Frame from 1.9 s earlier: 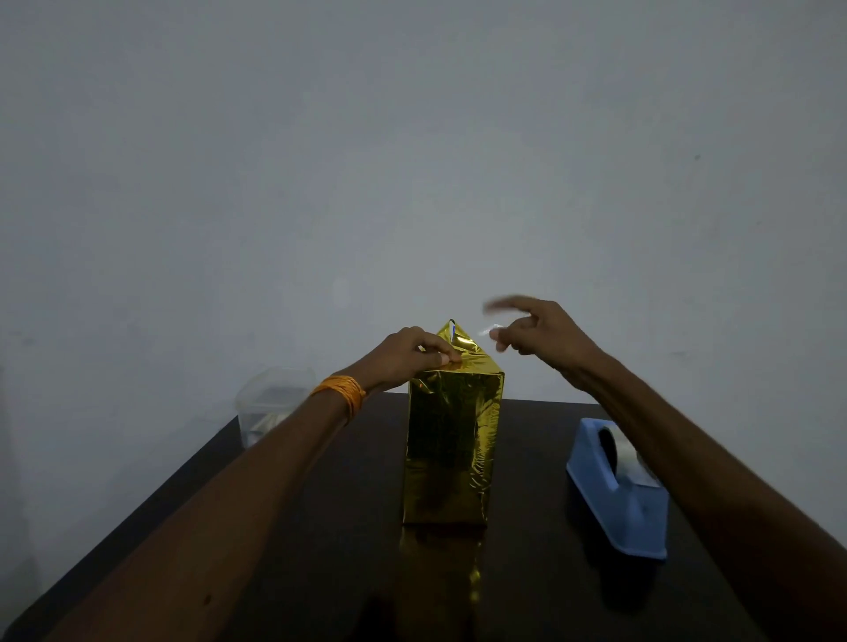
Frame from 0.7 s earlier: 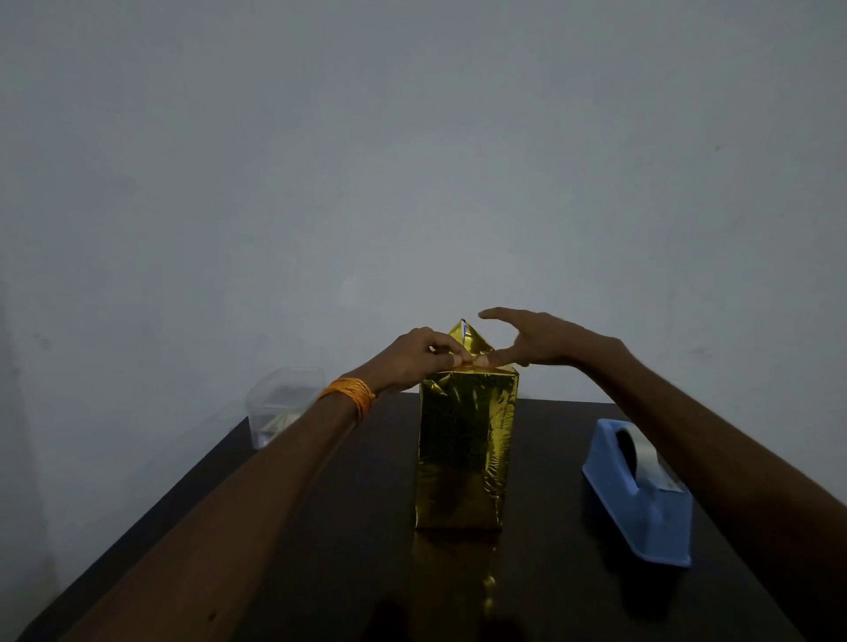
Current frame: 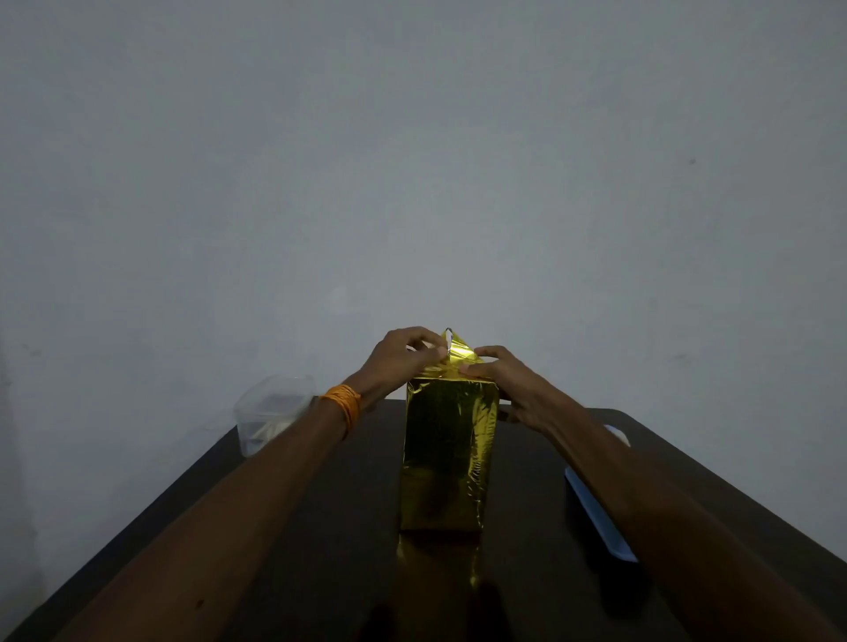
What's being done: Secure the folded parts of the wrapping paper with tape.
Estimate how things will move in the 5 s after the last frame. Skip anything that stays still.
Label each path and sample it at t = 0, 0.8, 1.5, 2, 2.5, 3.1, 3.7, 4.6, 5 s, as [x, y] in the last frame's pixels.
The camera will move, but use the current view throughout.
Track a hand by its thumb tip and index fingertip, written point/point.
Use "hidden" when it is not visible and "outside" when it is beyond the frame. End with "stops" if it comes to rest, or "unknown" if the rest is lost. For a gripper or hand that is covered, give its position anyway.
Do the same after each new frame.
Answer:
piece of clear tape: hidden hidden hidden hidden [643, 484] [643, 489] [541, 407] [446, 366] [446, 369]
left hand: [444, 348]/[445, 346] [423, 337]/[416, 321] [601, 467]/[602, 474] [638, 519]/[610, 497] [640, 516]/[611, 497] [588, 464]/[595, 462] [547, 384]/[536, 385] [432, 361]/[421, 359] [430, 367]/[411, 355]
right hand: [461, 369]/[469, 356] [513, 360]/[504, 369] [639, 461]/[653, 490] [622, 461]/[633, 473] [642, 490]/[656, 505] [661, 468]/[638, 499] [578, 355]/[528, 395] [462, 365]/[473, 356] [464, 366]/[473, 358]

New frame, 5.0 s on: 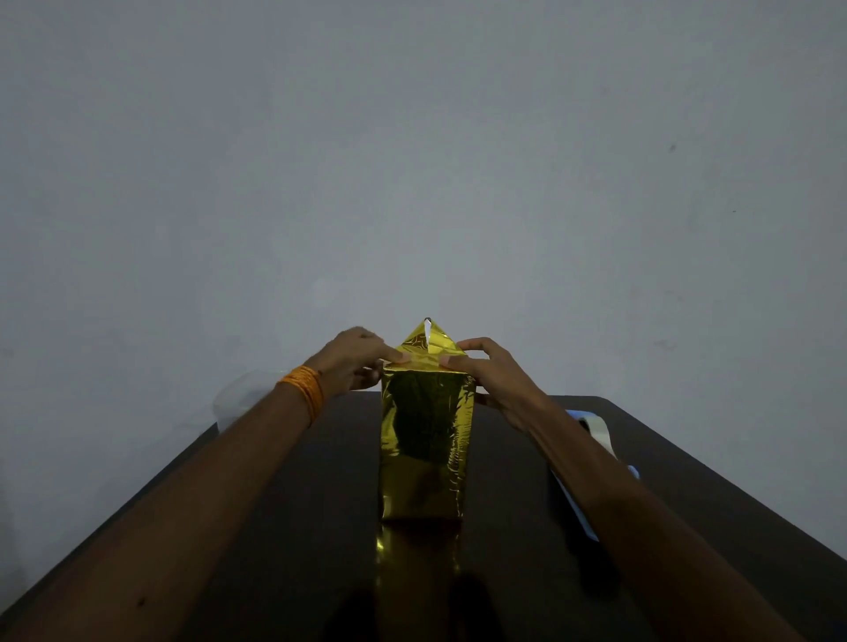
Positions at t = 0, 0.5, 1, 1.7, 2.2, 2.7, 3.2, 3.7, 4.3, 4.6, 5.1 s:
box wrapped in gold foil paper: [426, 432] [426, 432] [425, 432] [430, 449] [422, 438] [430, 435] [431, 430] [431, 428] [433, 426] [431, 429] [430, 433]
left hand: [408, 358]/[390, 346] [413, 352]/[408, 360] [401, 357]/[405, 363] [397, 337]/[414, 374] [407, 382]/[416, 357] [413, 371]/[414, 355] [408, 347]/[412, 350] [410, 345]/[411, 344] [411, 339]/[413, 348] [409, 336]/[407, 338] [525, 360]/[525, 363]
right hand: [442, 357]/[452, 349] [441, 358]/[451, 351] [443, 352]/[463, 348] [403, 392]/[439, 344] [435, 397]/[446, 342] [454, 373]/[456, 363] [460, 349]/[457, 353] [462, 347]/[456, 353] [463, 339]/[456, 350] [460, 338]/[453, 349] [561, 378]/[553, 377]

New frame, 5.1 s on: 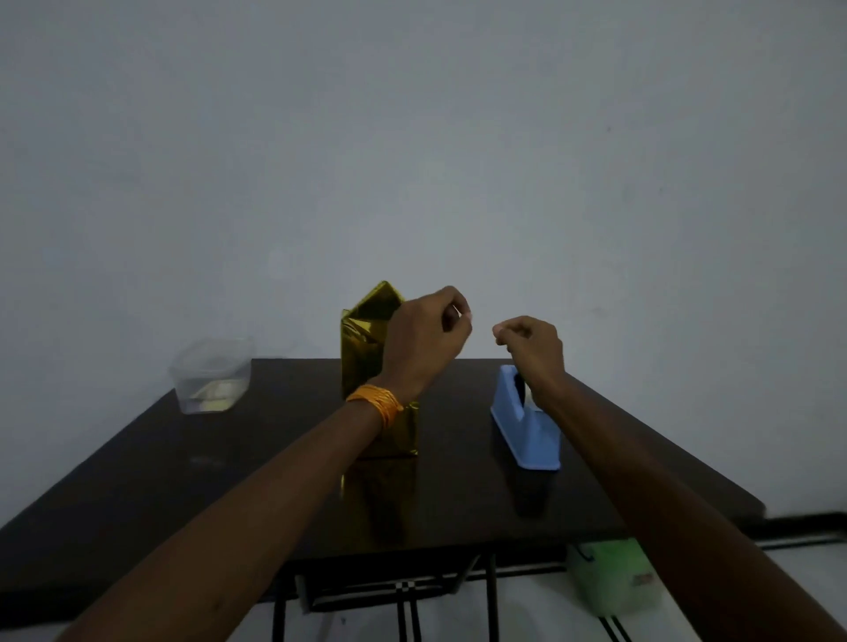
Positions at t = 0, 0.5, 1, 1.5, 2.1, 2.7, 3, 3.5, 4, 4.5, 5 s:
piece of clear tape: hidden hidden hidden [541, 395] [545, 414] [564, 404] [546, 385] [466, 311] [419, 282] [417, 284] [419, 293]
left hand: [464, 312]/[464, 314] [540, 431]/[520, 421] [544, 432]/[525, 426] [546, 433]/[526, 418] [545, 433]/[526, 423] [542, 437]/[527, 421] [505, 396]/[508, 371] [401, 256]/[405, 244] [366, 309]/[363, 313] [362, 312]/[361, 295] [352, 314]/[373, 314]
right hand: [498, 331]/[492, 331] [556, 395]/[558, 416] [541, 403]/[549, 410] [544, 391]/[547, 403] [539, 414]/[552, 436] [567, 406]/[570, 425] [551, 385]/[546, 392] [457, 338]/[464, 307] [400, 304]/[413, 278] [400, 312]/[412, 279] [400, 313]/[411, 287]

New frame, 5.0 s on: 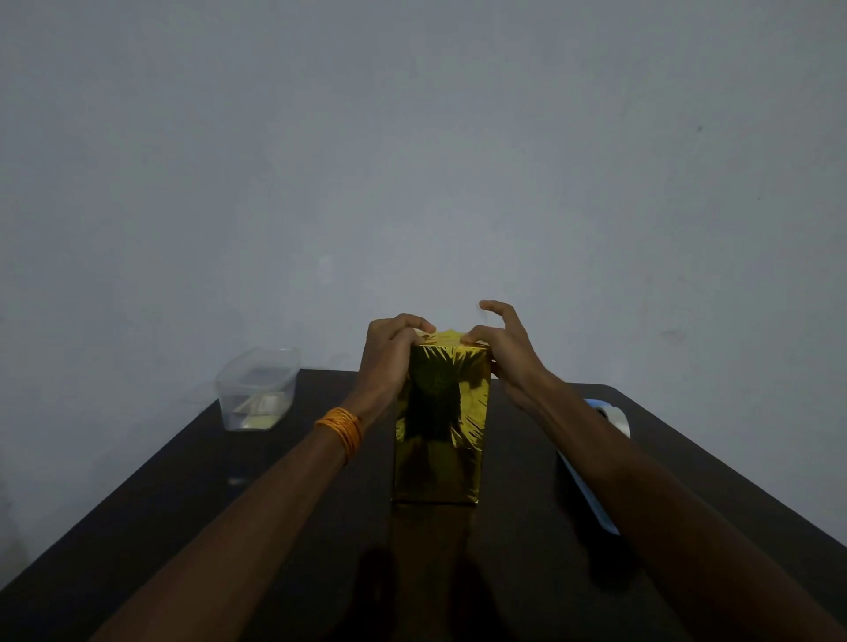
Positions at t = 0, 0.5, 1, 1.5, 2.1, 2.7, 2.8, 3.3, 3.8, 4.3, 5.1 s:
box wrapped in gold foil paper: [441, 418] [439, 419] [442, 419] [453, 425] [456, 423] [452, 432] [452, 432] [453, 422] stops
piece of clear tape: [486, 314] [477, 316] [478, 313] [483, 316] [485, 317] [476, 305] [467, 300] [446, 302] [459, 300] [444, 318] [443, 335]
left hand: [410, 336]/[434, 336] [421, 331]/[431, 337] [428, 323]/[428, 321] [493, 373]/[465, 339] [498, 385]/[467, 336] [500, 398]/[462, 343] [499, 399]/[463, 344] [496, 403]/[465, 338] [498, 411]/[466, 340] [480, 426]/[465, 336] [461, 429]/[461, 334]
right hand: [463, 336]/[476, 306] [456, 336]/[467, 309] [452, 338]/[468, 305] [455, 339]/[473, 307] [457, 338]/[475, 310] [480, 302]/[478, 303] [467, 297]/[467, 297] [446, 304]/[435, 269] [465, 300]/[460, 301] [442, 313]/[444, 318] [438, 331]/[467, 338]

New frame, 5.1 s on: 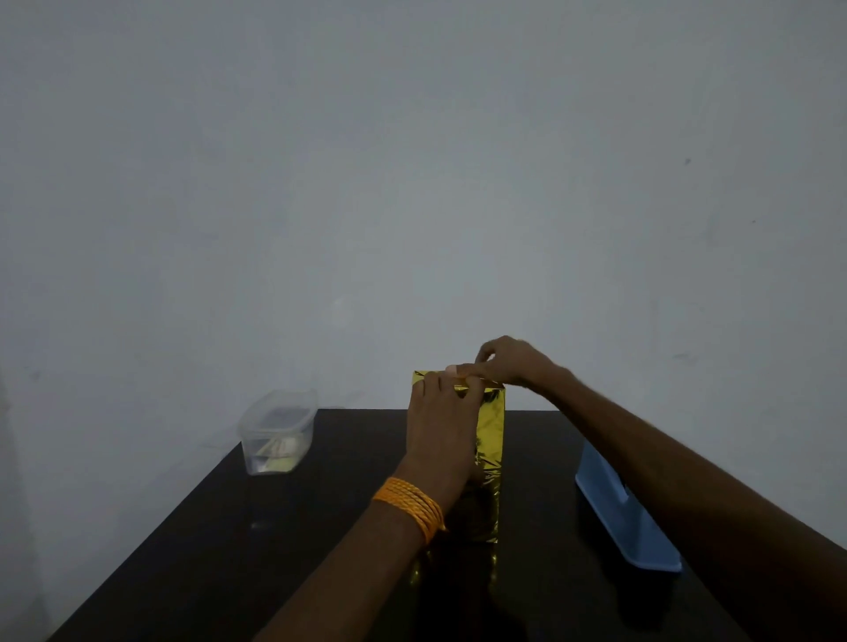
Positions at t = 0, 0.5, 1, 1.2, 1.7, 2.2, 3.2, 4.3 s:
left hand: [479, 465]/[472, 371] [495, 467]/[473, 369] [455, 363]/[429, 344] [445, 375]/[442, 359] [438, 368]/[442, 365] [450, 368]/[443, 370] [423, 374]/[435, 369] [422, 435]/[433, 460]
right hand: [451, 368]/[479, 374] [454, 378]/[463, 384] [448, 367]/[463, 382] [453, 371]/[463, 386] [451, 371]/[463, 385] [454, 370]/[463, 385] [473, 366]/[473, 381] [495, 433]/[486, 461]

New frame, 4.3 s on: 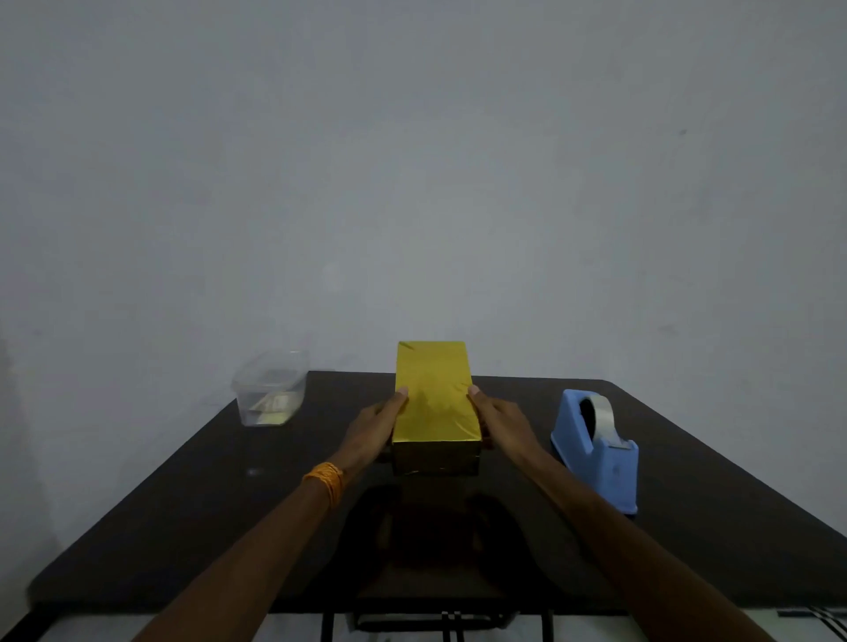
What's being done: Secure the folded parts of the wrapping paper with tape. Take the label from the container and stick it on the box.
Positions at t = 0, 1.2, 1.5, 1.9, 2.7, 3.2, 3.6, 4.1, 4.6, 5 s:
clear plastic container: [270, 393] [270, 393] [270, 393] [274, 395] [270, 394] [274, 402] [277, 412] [274, 411] [275, 408] [265, 407]
clear plastic lid: [270, 369] [270, 369] [270, 369] [270, 369] [268, 369] [270, 372] [274, 383] [280, 388] [278, 365] [309, 346]
left hand: [403, 389]/[414, 413] [380, 389]/[385, 414] [303, 371]/[315, 381] [250, 380]/[229, 369] [285, 401]/[244, 377] [291, 410]/[247, 384] [291, 419]/[245, 379] [287, 424]/[243, 384] [285, 426]/[241, 387] [278, 427]/[225, 384]
right hand: [472, 389]/[464, 416] [484, 382]/[481, 408] [392, 353]/[387, 354] [282, 372]/[290, 369] [254, 383]/[267, 377] [245, 385]/[247, 392] [279, 375]/[293, 368] [257, 370]/[273, 362] [260, 343]/[281, 333] [339, 308]/[334, 311]

